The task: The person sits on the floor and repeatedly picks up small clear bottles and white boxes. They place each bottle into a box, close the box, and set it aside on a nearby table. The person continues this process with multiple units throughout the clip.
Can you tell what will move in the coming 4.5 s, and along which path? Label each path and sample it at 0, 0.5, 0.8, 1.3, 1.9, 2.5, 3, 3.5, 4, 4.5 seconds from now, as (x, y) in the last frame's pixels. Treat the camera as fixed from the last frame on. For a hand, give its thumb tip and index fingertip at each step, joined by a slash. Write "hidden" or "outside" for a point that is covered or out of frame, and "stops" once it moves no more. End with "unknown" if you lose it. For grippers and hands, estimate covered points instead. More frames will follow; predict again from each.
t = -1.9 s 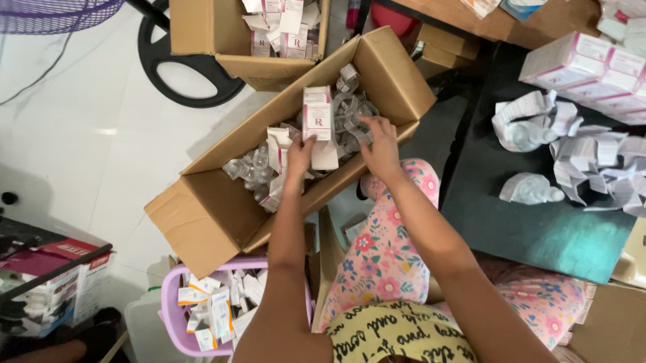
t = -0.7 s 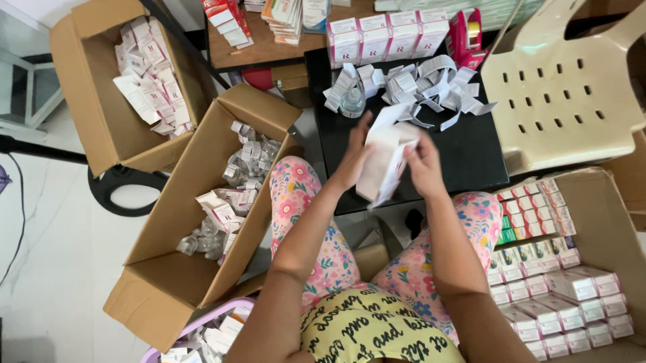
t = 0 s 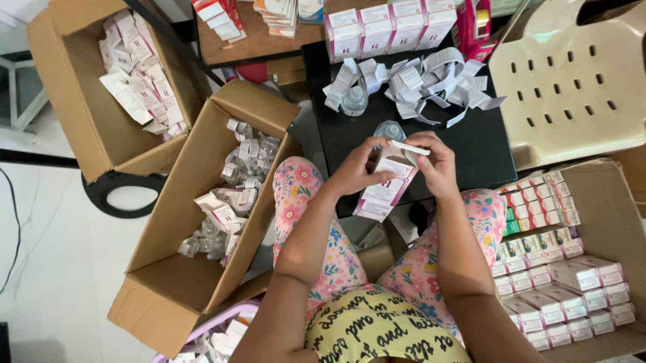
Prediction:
white and pink product box: (389, 182) (383, 182) (366, 165) (366, 152) (353, 146) (347, 149) (354, 147) (378, 140) (383, 138) (385, 138)
small clear bottle: (389, 132) (389, 132) (389, 132) (389, 132) (389, 132) (382, 131) (404, 128) (407, 127) (394, 145) (398, 145)
left hand: (393, 176)/(388, 146) (388, 164)/(379, 135) (351, 132)/(350, 123) (329, 139)/(326, 133) (366, 161)/(339, 143) (369, 158)/(323, 140) (380, 154)/(332, 141) (394, 157)/(367, 136) (388, 161)/(368, 138) (389, 161)/(370, 138)
right hand: (416, 154)/(411, 145) (401, 166)/(396, 153) (413, 149)/(427, 115) (369, 170)/(384, 136) (383, 153)/(397, 138) (370, 145)/(398, 119) (390, 137)/(415, 120) (392, 142)/(411, 125) (387, 159)/(407, 131) (388, 157)/(410, 132)

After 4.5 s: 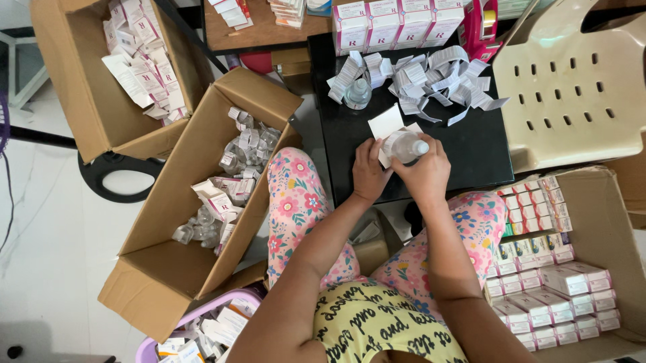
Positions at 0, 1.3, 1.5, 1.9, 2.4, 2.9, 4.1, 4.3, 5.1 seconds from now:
white and pink product box: (393, 139) (392, 139) (391, 136) (388, 134) (386, 135) (393, 135) (403, 147) (407, 148) (412, 153)
left hand: (394, 163)/(378, 138) (393, 161)/(382, 141) (397, 164)/(380, 135) (396, 165)/(378, 131) (397, 165)/(373, 129) (400, 166)/(382, 129) (400, 174)/(391, 133) (399, 171)/(391, 137) (400, 175)/(394, 151)
right hand: (395, 158)/(419, 135) (387, 147)/(414, 130) (391, 149)/(414, 127) (391, 153)/(411, 127) (392, 152)/(417, 125) (396, 154)/(412, 126) (402, 159)/(407, 146) (406, 158)/(413, 144) (413, 172)/(399, 153)

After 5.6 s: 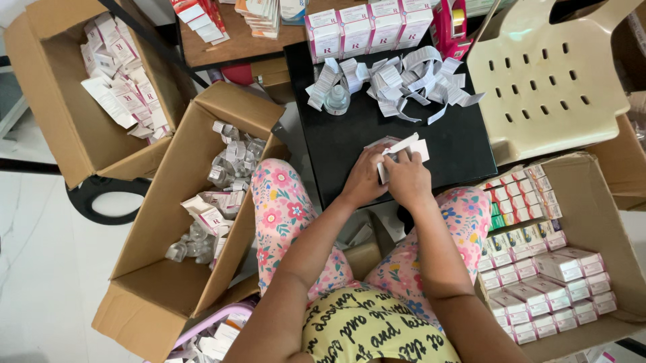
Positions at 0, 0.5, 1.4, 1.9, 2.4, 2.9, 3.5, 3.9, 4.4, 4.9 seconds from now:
white and pink product box: (399, 154) (399, 153) (396, 154) (386, 148) (386, 147) (384, 150) (382, 155) (384, 151) (384, 150) (280, 48)
left hand: (393, 178)/(383, 158) (393, 176)/(386, 158) (392, 179)/(382, 156) (382, 173)/(369, 133) (378, 176)/(379, 147) (387, 166)/(379, 148) (388, 164)/(377, 144) (382, 170)/(373, 149) (378, 167)/(375, 148) (279, 64)/(269, 42)
right hand: (394, 177)/(385, 159) (391, 177)/(389, 153) (395, 184)/(383, 161) (407, 154)/(405, 142) (393, 150)/(394, 146) (389, 153)/(404, 140) (388, 161)/(391, 153) (388, 163)/(389, 158) (387, 170)/(390, 153) (388, 160)/(388, 141)

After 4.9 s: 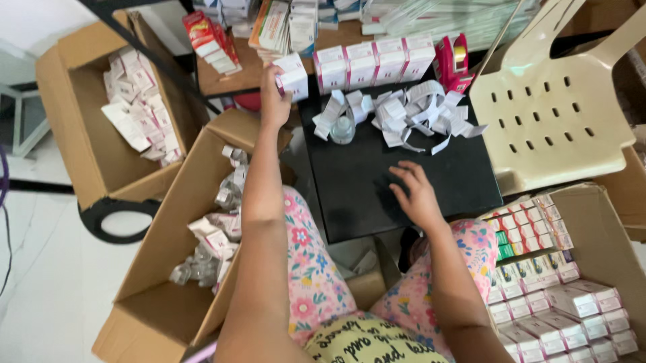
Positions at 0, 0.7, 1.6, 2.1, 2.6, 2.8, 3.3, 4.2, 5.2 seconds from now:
white and pink product box: (292, 78) (313, 78) (320, 83) stops
folded paper leaflet: hidden hidden hidden hidden hidden hidden hidden (240, 171) (438, 103)
left hand: (290, 92)/(282, 72) (310, 93)/(302, 71) (376, 170)/(362, 139) (367, 168)/(344, 138) (276, 182)/(256, 167) (228, 216)/(211, 209) (261, 191)/(255, 180) (238, 194)/(236, 193) (391, 192)/(377, 169)
right hand: (393, 187)/(393, 169) (382, 194)/(379, 180) (450, 166)/(463, 146) (353, 199)/(352, 202) (286, 216)/(285, 215) (252, 191)/(246, 187) (254, 163)/(253, 158) (247, 169)/(254, 150) (438, 174)/(459, 161)

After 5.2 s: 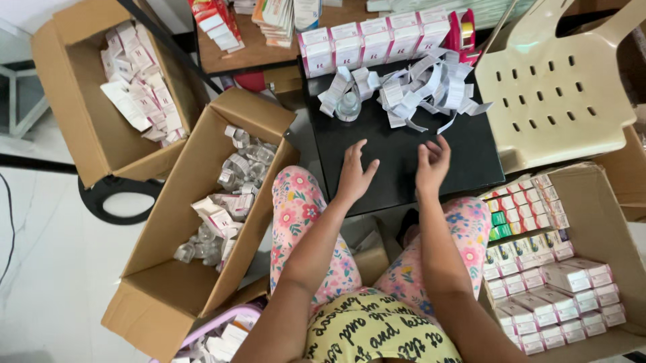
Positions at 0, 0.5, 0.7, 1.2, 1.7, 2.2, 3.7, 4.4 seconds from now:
white and pink product box: (215, 216) (215, 216) (215, 216) (215, 216) (193, 221) (291, 134) (391, 140) (383, 148)
left hand: (377, 162)/(364, 139) (327, 144)/(312, 129) (240, 169)/(233, 161) (220, 230)/(207, 224) (210, 222)/(197, 220) (292, 157)/(261, 141) (388, 172)/(370, 125) (379, 172)/(377, 141)
right hand: (423, 145)/(443, 132) (346, 143)/(352, 126) (269, 147)/(269, 130) (217, 186)/(213, 177) (220, 193)/(216, 181) (302, 154)/(298, 138) (392, 152)/(379, 150) (394, 158)/(414, 149)

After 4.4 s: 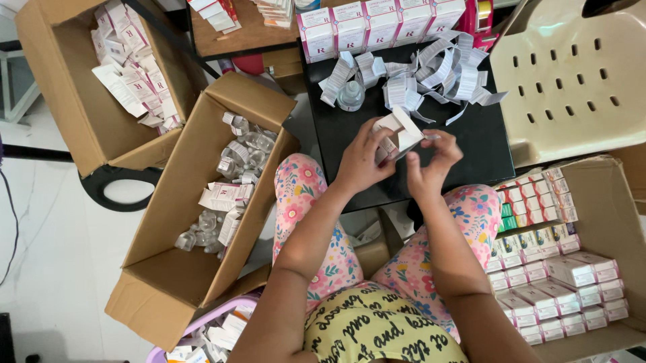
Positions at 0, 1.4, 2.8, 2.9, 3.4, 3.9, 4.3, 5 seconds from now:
white and pink product box: (396, 136) (393, 166) (391, 151) (407, 134) (404, 131) (385, 139) (385, 137) (389, 151)
left hand: (391, 162)/(389, 130) (397, 167)/(393, 131) (364, 130)/(374, 130) (375, 142)/(370, 119) (401, 158)/(385, 124) (402, 160)/(366, 119) (400, 159)/(369, 118) (396, 169)/(380, 130)
right hand: (407, 148)/(429, 138) (414, 149)/(418, 134) (416, 148)/(418, 141) (427, 137)/(432, 143) (420, 143)/(436, 137) (407, 151)/(412, 135) (402, 152)/(408, 142) (416, 147)/(400, 148)

